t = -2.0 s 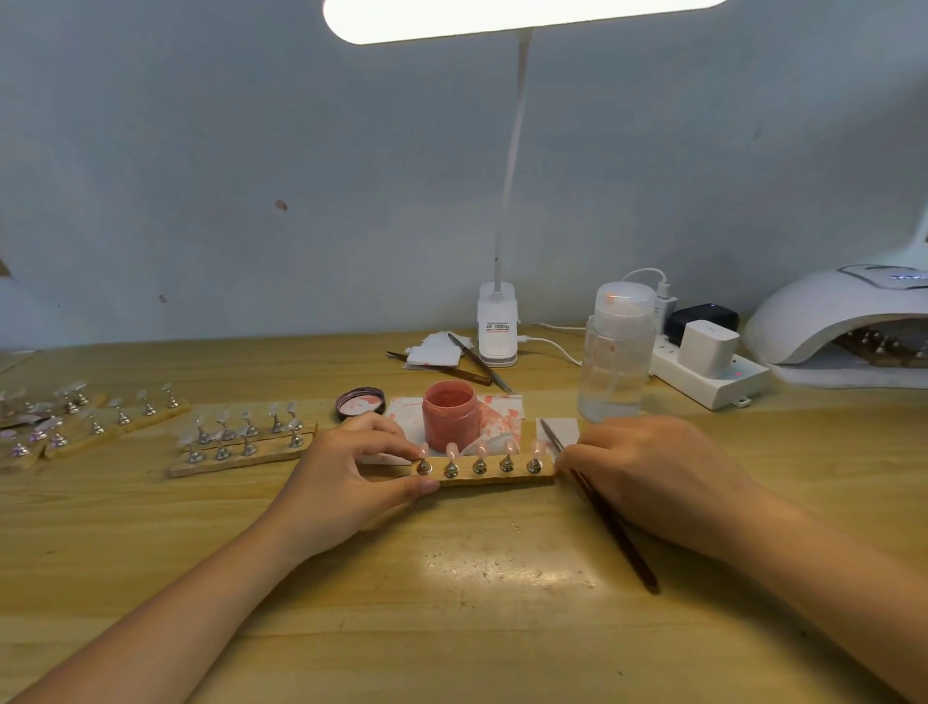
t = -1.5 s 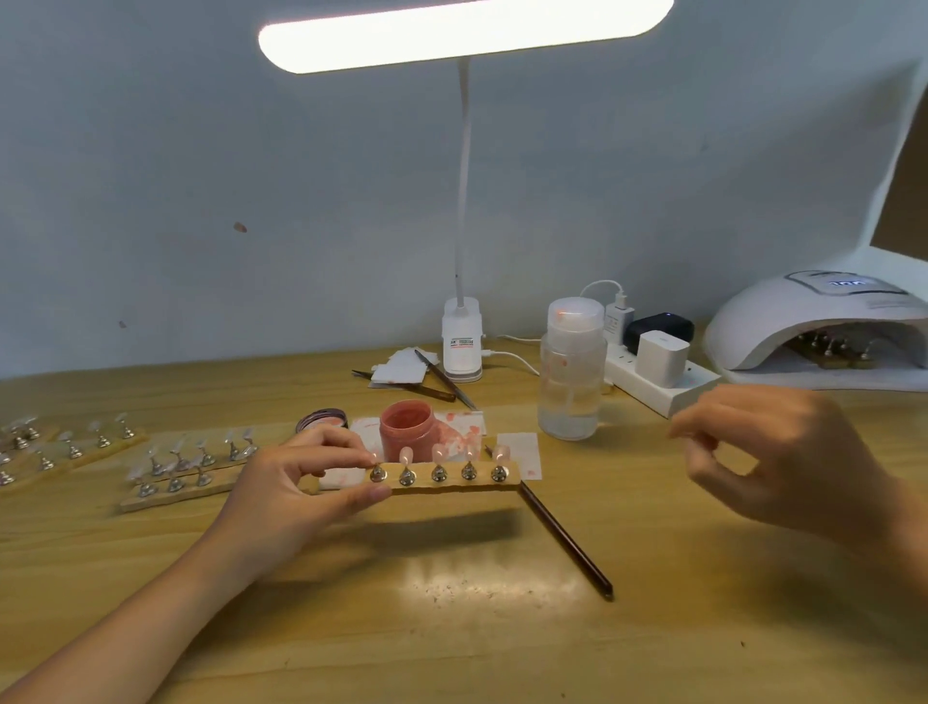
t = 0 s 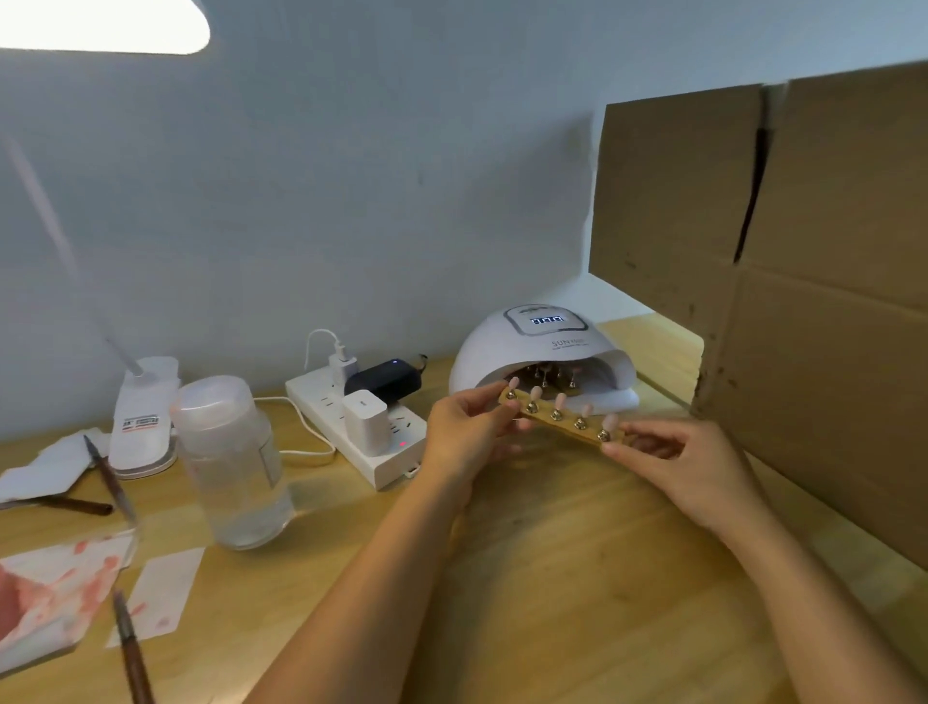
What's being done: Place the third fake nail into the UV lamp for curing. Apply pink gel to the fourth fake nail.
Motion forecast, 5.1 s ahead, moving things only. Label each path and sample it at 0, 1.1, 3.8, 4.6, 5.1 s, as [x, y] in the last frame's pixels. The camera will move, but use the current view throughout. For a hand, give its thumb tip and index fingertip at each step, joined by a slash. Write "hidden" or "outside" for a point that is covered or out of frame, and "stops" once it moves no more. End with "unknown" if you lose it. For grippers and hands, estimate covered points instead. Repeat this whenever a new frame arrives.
wooden stand with five pink fake nails: [560, 418] [539, 401] hidden hidden hidden
brown-handled nail brush: [133, 660] [133, 660] [133, 660] outside [62, 643]
left hand: [517, 402]/[513, 382] [525, 410]/[545, 390] [429, 448]/[431, 479] outside outside
right hand: [596, 451]/[606, 423] [530, 399]/[545, 400] [337, 192]/[298, 296] [65, 674]/[77, 643] [38, 545]/outside

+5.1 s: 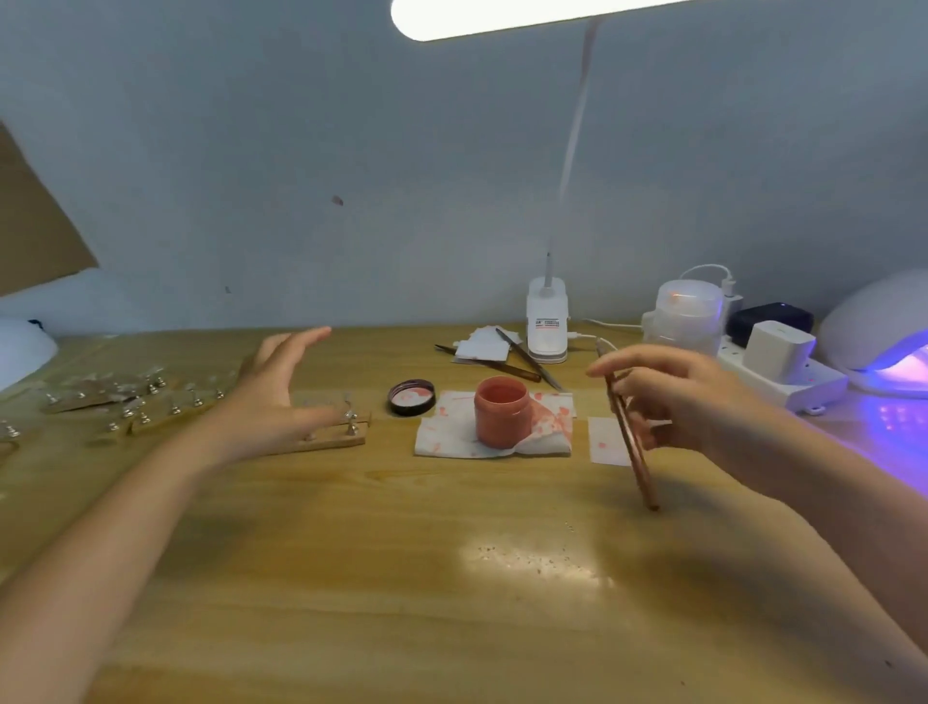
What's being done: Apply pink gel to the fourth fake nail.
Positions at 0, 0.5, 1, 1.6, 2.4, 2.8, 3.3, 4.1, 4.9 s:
brown-handled nail brush: [629, 435] [602, 365] [615, 359] [637, 356] [630, 315] [573, 323] [528, 335] [601, 322] [649, 337]
wooden stand with four nail holders: [322, 443] [309, 443] [319, 448] [329, 459] [544, 482] [545, 480] [543, 483] [538, 486] [517, 492]
fake nail on metal holder: hidden [261, 435] [267, 445] [274, 444] [487, 461] [489, 464] [484, 466] stops
fake nail on metal holder: hidden [285, 432] [295, 440] [304, 445] [516, 466] [519, 468] [510, 472] stops
left hand: [347, 403]/[340, 319] [274, 461]/[250, 420] [279, 470]/[267, 449] [284, 470]/[285, 447] [502, 484]/[497, 463] [505, 485]/[497, 463] [502, 484]/[496, 461] [495, 487]/[489, 468] [494, 478]/[497, 468]
right hand: [604, 370]/[581, 367] [524, 312]/[519, 345] [592, 293]/[517, 331] [611, 296]/[556, 339] [545, 281]/[564, 317] [496, 335]/[531, 352] [468, 362]/[502, 378] [542, 312]/[562, 344] [581, 299]/[590, 349]

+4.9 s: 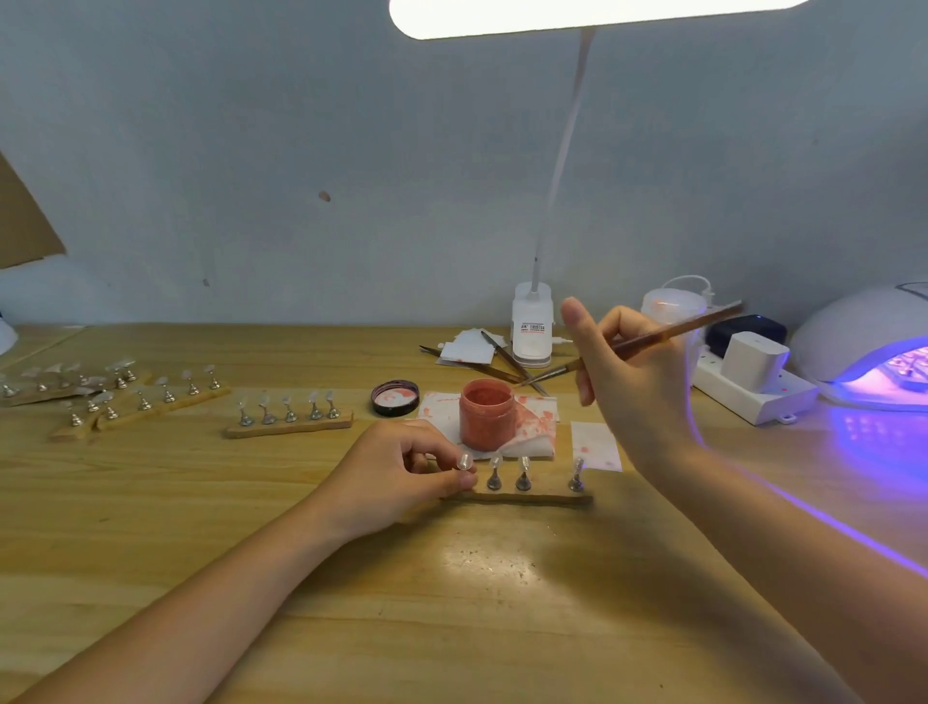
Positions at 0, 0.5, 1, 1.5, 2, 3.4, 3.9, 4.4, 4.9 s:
brown-handled nail brush: [635, 344] [637, 513] [613, 514] [619, 509] [611, 509] [608, 508] [598, 507] [597, 505] [617, 513]
left hand: [479, 481]/[482, 471] [479, 475]/[481, 468] [477, 476]/[485, 459] [477, 477]/[485, 464] [475, 475]/[486, 462] [483, 464]/[473, 460] [479, 464]/[470, 461] [479, 463]/[472, 461] [485, 459]/[471, 458]
right hand: [571, 304]/[578, 354] [555, 435]/[523, 473] [551, 435]/[506, 473] [555, 442]/[512, 490] [526, 450]/[506, 487] [524, 448]/[494, 479] [522, 447]/[493, 478] [528, 440]/[498, 473] [546, 439]/[506, 485]

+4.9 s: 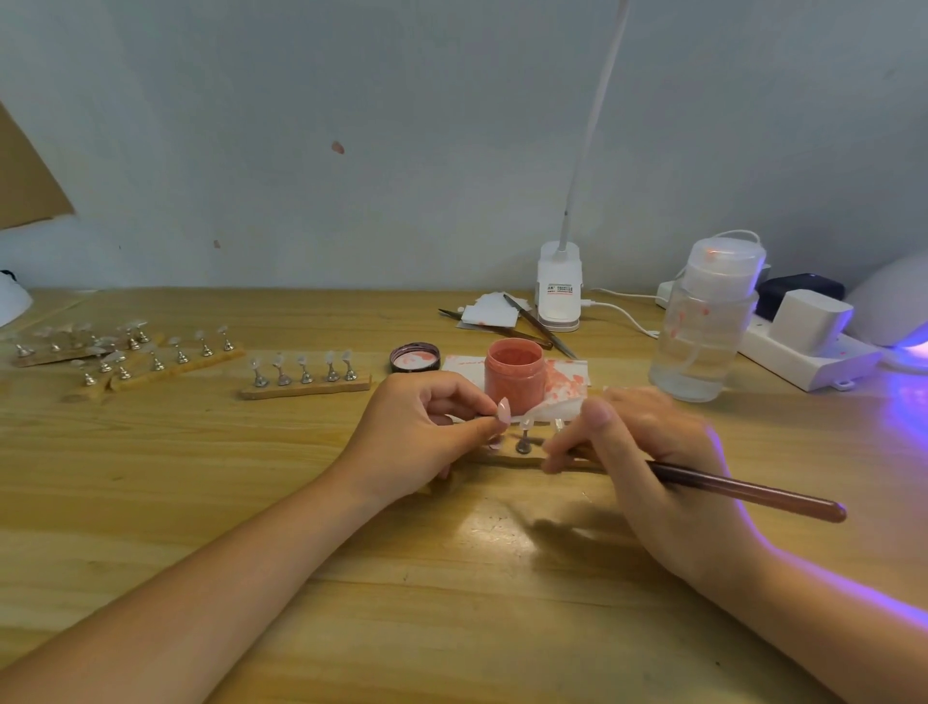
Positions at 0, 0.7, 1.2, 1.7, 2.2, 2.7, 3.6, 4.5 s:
brown-handled nail brush: [674, 475] [653, 466] [662, 467] [674, 472] [689, 473] [668, 472] [654, 482] [662, 471]
left hand: [518, 419]/[502, 418] [509, 430]/[524, 401] [514, 427]/[530, 406] [507, 434]/[528, 414] stops
right hand: [594, 392]/[543, 445] [576, 395]/[532, 429] [586, 392]/[540, 435] [588, 390]/[543, 443] [598, 392]/[551, 451] [571, 402]/[565, 434] [579, 401]/[549, 443] [597, 394]/[556, 449]

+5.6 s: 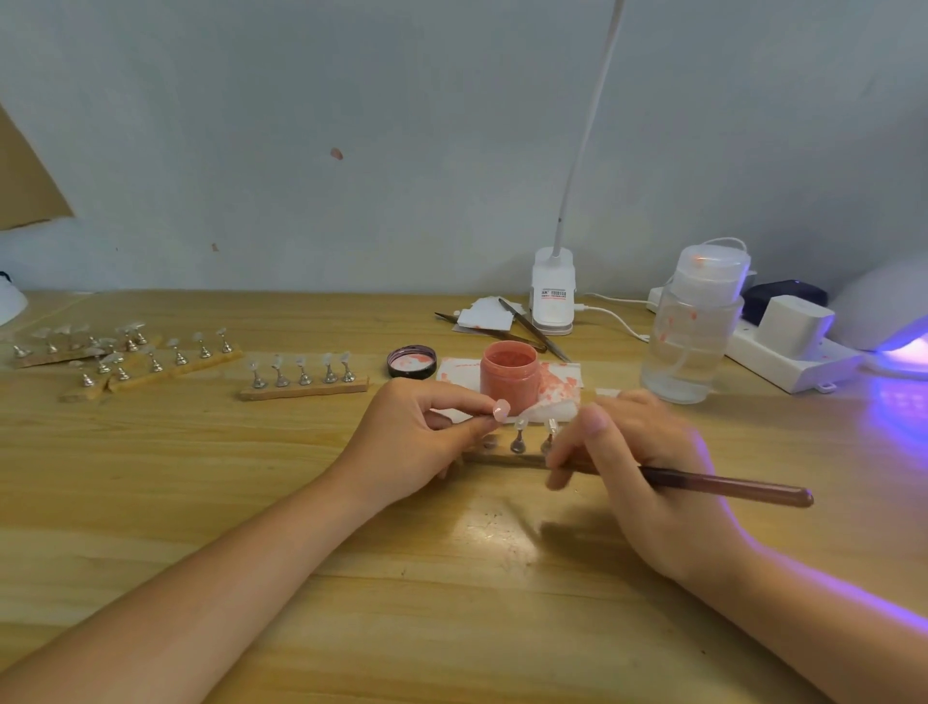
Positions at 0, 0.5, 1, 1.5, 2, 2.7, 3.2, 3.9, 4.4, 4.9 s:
brown-handled nail brush: [652, 476] [648, 465] [665, 459] [651, 472] [639, 473] [648, 481] [645, 471] [635, 444] [576, 435] [587, 452]
fake nail on metal holder: [500, 411] [499, 414] [495, 413] [497, 412] [499, 412] [496, 405] [499, 405] [493, 413] [489, 422] [487, 425]
left hand: [502, 418]/[509, 412] [507, 421]/[509, 421] [508, 413]/[501, 415] [512, 417]/[498, 420] [508, 418]/[494, 421] [508, 411]/[492, 415] [505, 417]/[513, 408] [509, 429]/[507, 419] [506, 442]/[501, 433] [513, 449]/[506, 418]
right hand: [586, 396]/[549, 455] [586, 393]/[544, 447] [608, 379]/[558, 428] [589, 391]/[543, 455] [565, 398]/[535, 458] [571, 400]/[537, 449] [573, 399]/[537, 449] [553, 392]/[556, 384] [500, 439]/[524, 409] [507, 435]/[525, 413]

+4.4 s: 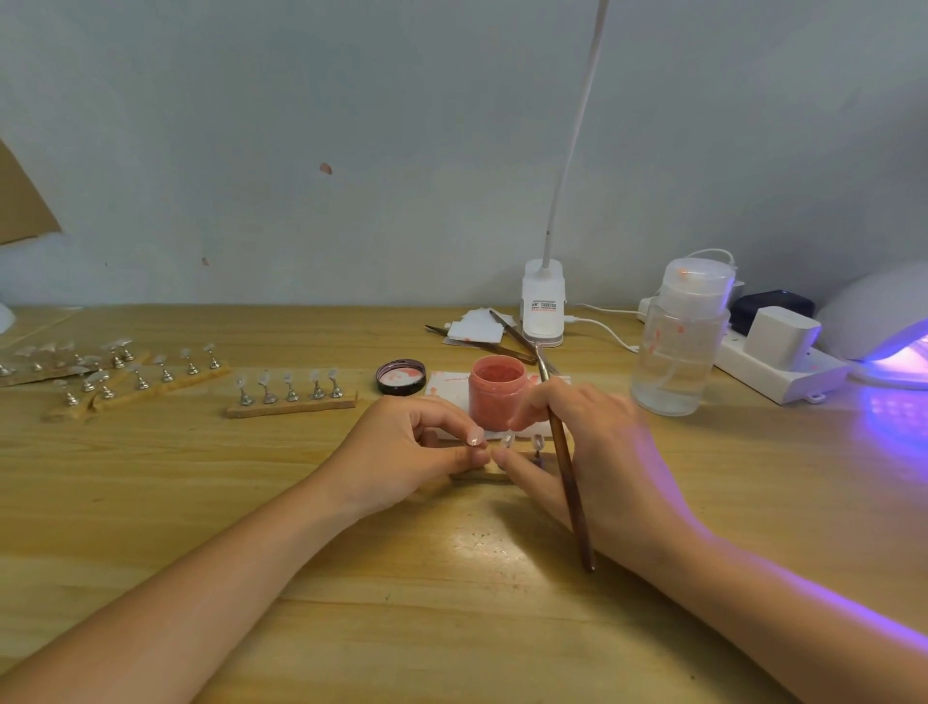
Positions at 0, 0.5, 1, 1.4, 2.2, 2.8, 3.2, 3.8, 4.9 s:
brown-handled nail brush: [563, 453] [573, 471] [582, 460] [673, 367] [520, 315] [601, 297] [652, 287] [697, 495] [679, 530]
fake nail on metal holder: [506, 447] [506, 446] [505, 441] [487, 416] [488, 409] [486, 406] [488, 407] [502, 418] [504, 423]
left hand: [493, 459]/[488, 451] [501, 467]/[493, 435] [506, 448]/[524, 426] [496, 424]/[502, 403] [493, 417]/[499, 405] [492, 419]/[496, 409] [492, 421]/[504, 406] [503, 431]/[519, 408] [498, 433]/[513, 411]
right hand: [486, 458]/[510, 426] [493, 455]/[511, 431] [487, 456]/[510, 411] [629, 307]/[560, 303] [456, 328]/[501, 341] [539, 285]/[565, 316] [588, 255]/[603, 300] [613, 412]/[574, 435] [588, 438]/[553, 470]

